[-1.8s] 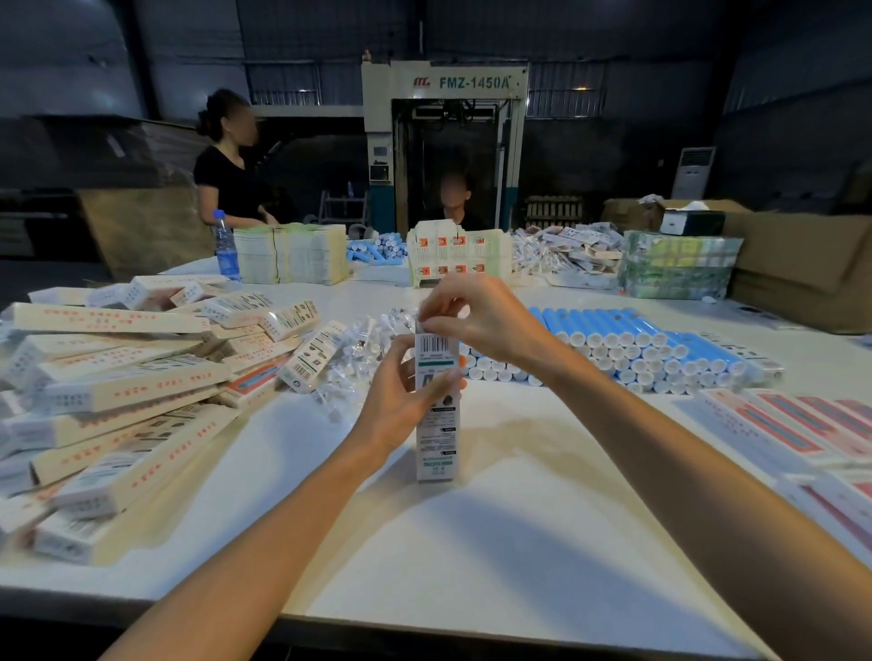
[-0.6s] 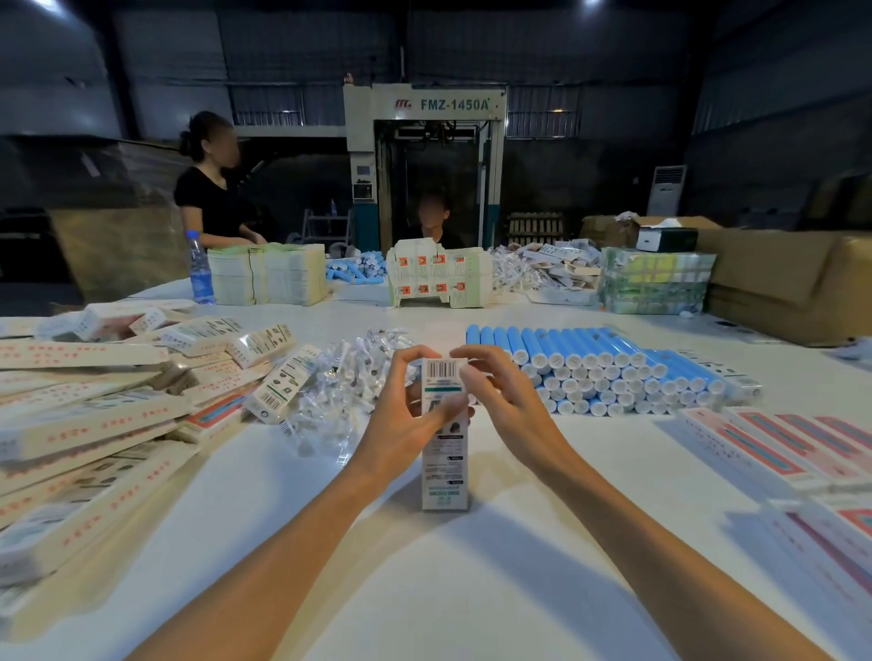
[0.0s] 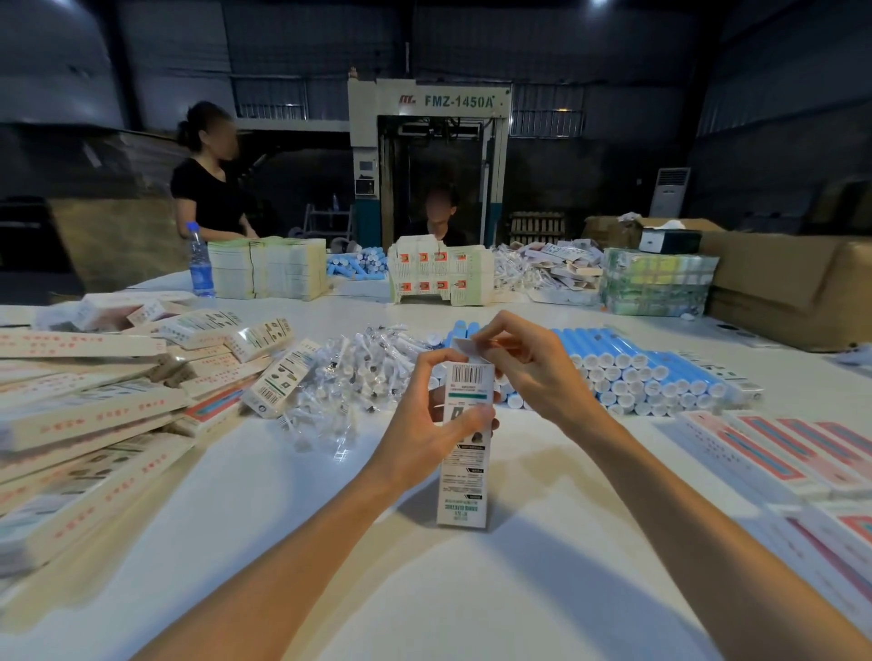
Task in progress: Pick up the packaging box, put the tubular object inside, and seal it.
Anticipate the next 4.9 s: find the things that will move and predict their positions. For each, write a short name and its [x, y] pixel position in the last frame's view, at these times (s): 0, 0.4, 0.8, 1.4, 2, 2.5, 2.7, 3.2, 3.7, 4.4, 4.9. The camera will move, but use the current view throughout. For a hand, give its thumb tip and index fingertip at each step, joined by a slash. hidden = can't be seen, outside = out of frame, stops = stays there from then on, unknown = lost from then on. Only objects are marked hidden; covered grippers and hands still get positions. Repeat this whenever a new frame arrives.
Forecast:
white printed packaging box: [466, 443] [465, 444] [464, 445] [460, 456] [458, 452] [479, 426] [599, 427] [717, 448] [707, 448] stops
white printed packaging box: [79, 345] [79, 345] [79, 345] [79, 345] [79, 345] [79, 345] [79, 345] [79, 345] [79, 345] [31, 358] [245, 383]
left hand: [492, 405]/[463, 362] [490, 404]/[461, 362] [490, 406]/[449, 360] [461, 386]/[451, 362] [454, 385]/[444, 371] [435, 384]/[422, 369] [448, 411]/[448, 388] [448, 434]/[469, 431] [443, 443]/[466, 449] [156, 404]/[123, 382] [271, 374]/[253, 333]
right hand: [485, 346]/[482, 348] [483, 345]/[478, 351] [476, 359]/[468, 357] [472, 386]/[465, 362] [471, 383]/[463, 365] [488, 406]/[475, 409] [599, 415]/[606, 420] [687, 442]/[703, 420] [541, 412]/[536, 414] [468, 433]/[453, 432] [462, 436]/[447, 437]

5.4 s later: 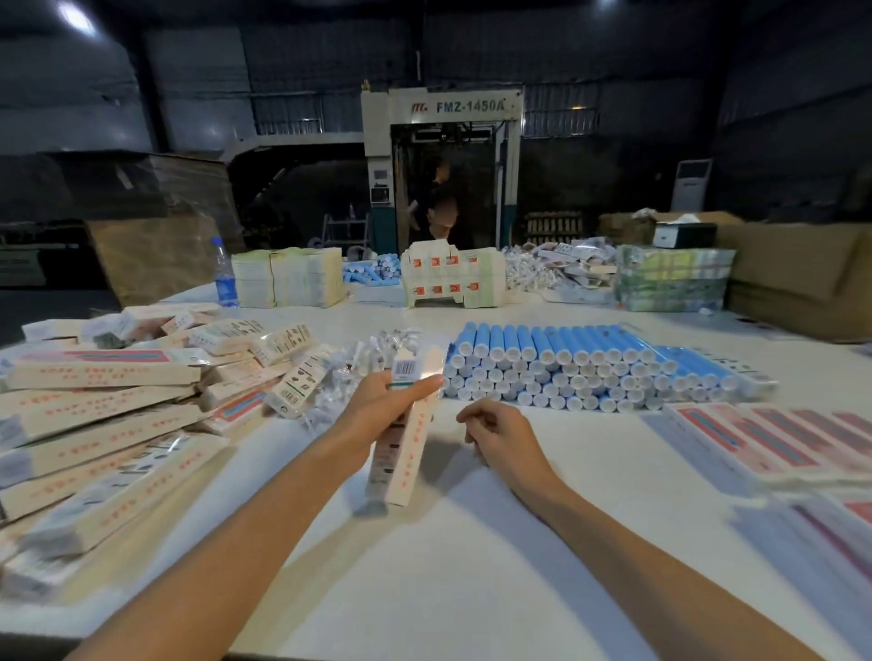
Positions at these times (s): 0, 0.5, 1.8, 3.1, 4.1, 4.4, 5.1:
white printed packaging box: [405, 433] [340, 400] [295, 420] [266, 395] [321, 422] [294, 434] [297, 451]
blue tube with white end: hidden [466, 337] [452, 285] hidden hidden hidden hidden
small white plastic-wrapped piece: hidden hidden hidden [379, 385] [469, 377] [474, 280] hidden
left hand: [440, 379]/[425, 391] [370, 378]/[387, 383] [433, 377]/[416, 363] [295, 360]/[295, 352] [400, 370]/[397, 362] [427, 380]/[412, 365] [431, 380]/[415, 364]
right hand: [478, 421]/[463, 422] [462, 319]/[476, 323] [440, 284]/[473, 247] [377, 401]/[383, 394] [468, 384]/[467, 383] [459, 298]/[474, 262] [416, 349]/[414, 346]

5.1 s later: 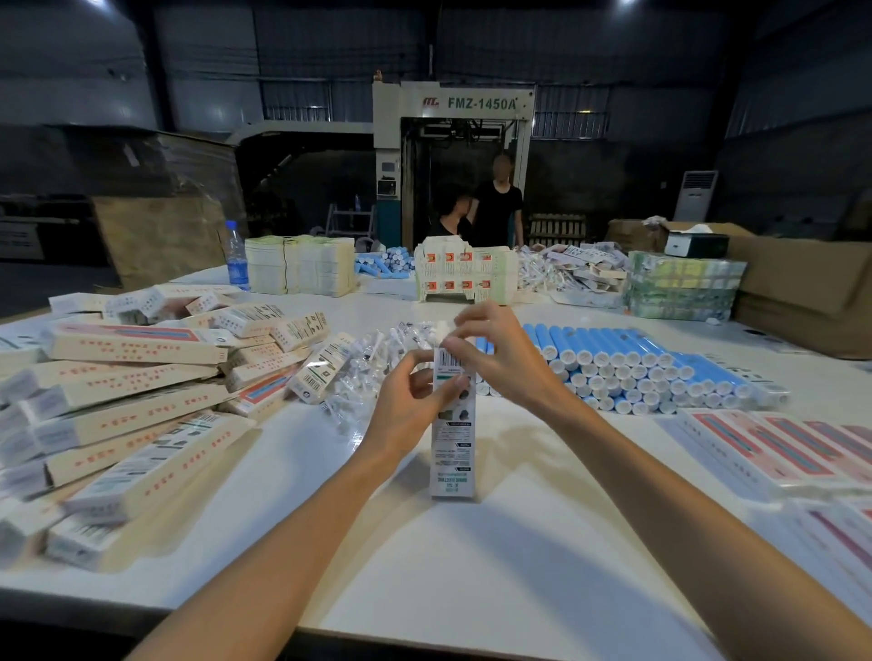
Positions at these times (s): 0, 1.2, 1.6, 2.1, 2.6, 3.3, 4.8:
white printed packaging box: [454, 423] [492, 446] [491, 452] [488, 450] [488, 450] [483, 447] [574, 409]
left hand: [465, 372]/[446, 356] [509, 393]/[498, 369] [510, 398]/[499, 376] [515, 402]/[488, 364] [517, 402]/[500, 365] [505, 395]/[487, 365] [481, 380]/[475, 362]
right hand: [450, 342]/[447, 338] [517, 366]/[514, 359] [519, 371]/[513, 367] [516, 368]/[510, 369] [515, 369]/[508, 366] [506, 371]/[498, 365] [573, 415]/[590, 403]

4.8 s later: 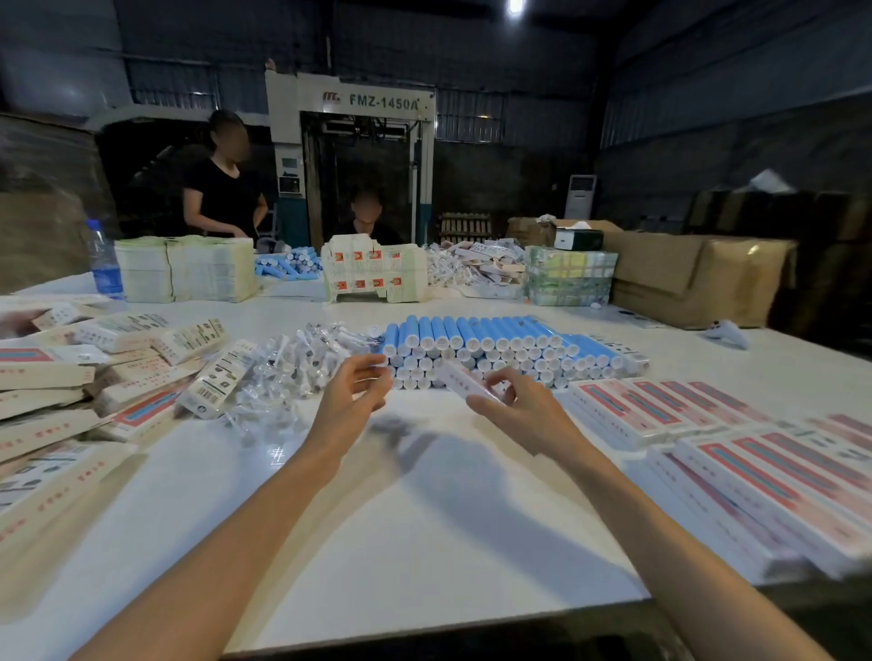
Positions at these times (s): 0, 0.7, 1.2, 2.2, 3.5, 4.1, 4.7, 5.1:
white printed packaging box: [480, 393] [585, 412] stops
white printed packaging box: [57, 493] [57, 493] [57, 493] [170, 468] [279, 375] [282, 377] [318, 407] [308, 410]
blue tube with white end: hidden hidden hidden hidden [365, 343] [355, 278] [359, 294] [335, 321]
left hand: [390, 373]/[383, 356] [398, 430]/[413, 430] [359, 419]/[368, 412] [190, 464]/[134, 398] [305, 367]/[300, 356] [316, 371]/[309, 359] [351, 376]/[338, 364] [333, 371]/[327, 362]
right hand: [477, 397]/[492, 385] [553, 400]/[580, 386] [403, 407]/[395, 410] [387, 420]/[378, 427] [363, 328]/[360, 330] [364, 291]/[367, 285] [353, 288]/[380, 244] [330, 335]/[328, 294]

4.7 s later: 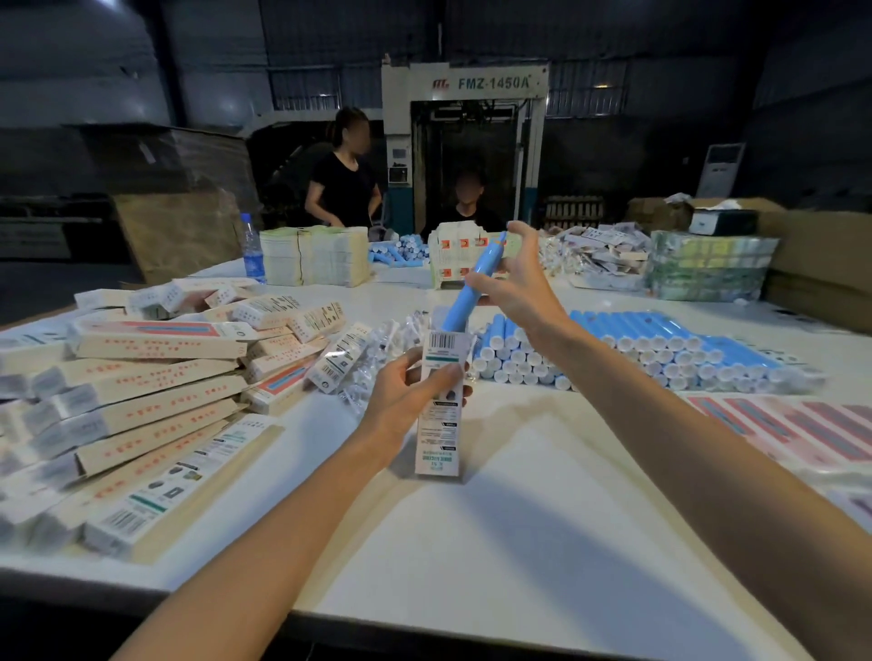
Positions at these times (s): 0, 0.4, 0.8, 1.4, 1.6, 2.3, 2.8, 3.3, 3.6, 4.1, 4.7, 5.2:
white printed packaging box: [441, 402] [431, 403] [412, 388] [413, 385] [427, 390] [433, 393] [441, 393] [501, 408] [512, 414] [510, 417] [508, 421] [505, 424]
blue tube with white end: [473, 284] [447, 310] hidden hidden hidden hidden hidden hidden hidden hidden hidden hidden
small white plastic-wrapped piece: hidden hidden hidden [462, 356] [500, 291] hidden hidden hidden hidden hidden hidden hidden
left hand: [462, 368]/[448, 353] [444, 361]/[438, 351] [412, 349]/[409, 341] [427, 360]/[421, 350] [449, 362]/[429, 351] [451, 359]/[436, 349] [459, 360]/[431, 313] [517, 367]/[492, 335] [523, 376]/[501, 341] [523, 378]/[502, 341] [525, 384]/[494, 337] [513, 375]/[498, 344]
right hand: [467, 278]/[496, 232] [442, 324]/[442, 283] [441, 334]/[429, 314] [478, 363]/[468, 355] [497, 285]/[518, 254] [432, 315]/[428, 318] [462, 355]/[455, 321] [509, 362]/[502, 346] [529, 325]/[530, 318] [519, 328]/[513, 329] [517, 334]/[509, 334] [515, 341]/[511, 342]

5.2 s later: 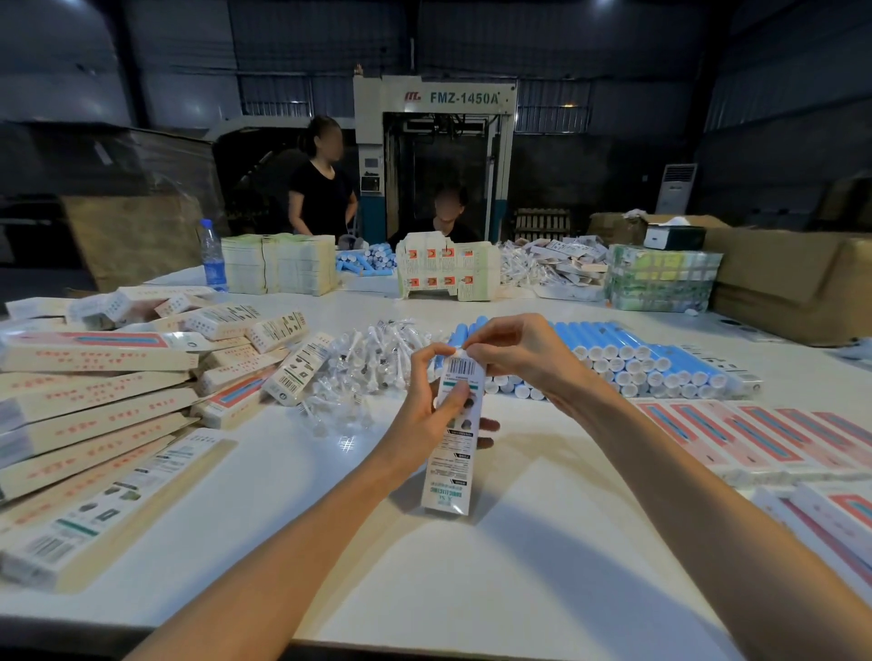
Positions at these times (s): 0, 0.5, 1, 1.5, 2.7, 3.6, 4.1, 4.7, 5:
white printed packaging box: [454, 433] [443, 433] [433, 434] [430, 444] [431, 446] [636, 432] [656, 439] stops
left hand: [468, 385]/[454, 354] [460, 376]/[455, 351] [455, 370]/[447, 351] [448, 366]/[445, 355] [441, 365]/[450, 364] [453, 420]/[466, 414] [452, 428]/[469, 432] [399, 422]/[404, 410] [230, 448]/[185, 418]
right hand: [471, 351]/[467, 352] [468, 351]/[466, 351] [461, 361]/[459, 358] [463, 369]/[458, 362] [456, 370]/[451, 368] [608, 420]/[637, 407] [630, 424]/[649, 411] [489, 414]/[485, 424] [485, 412]/[478, 423]

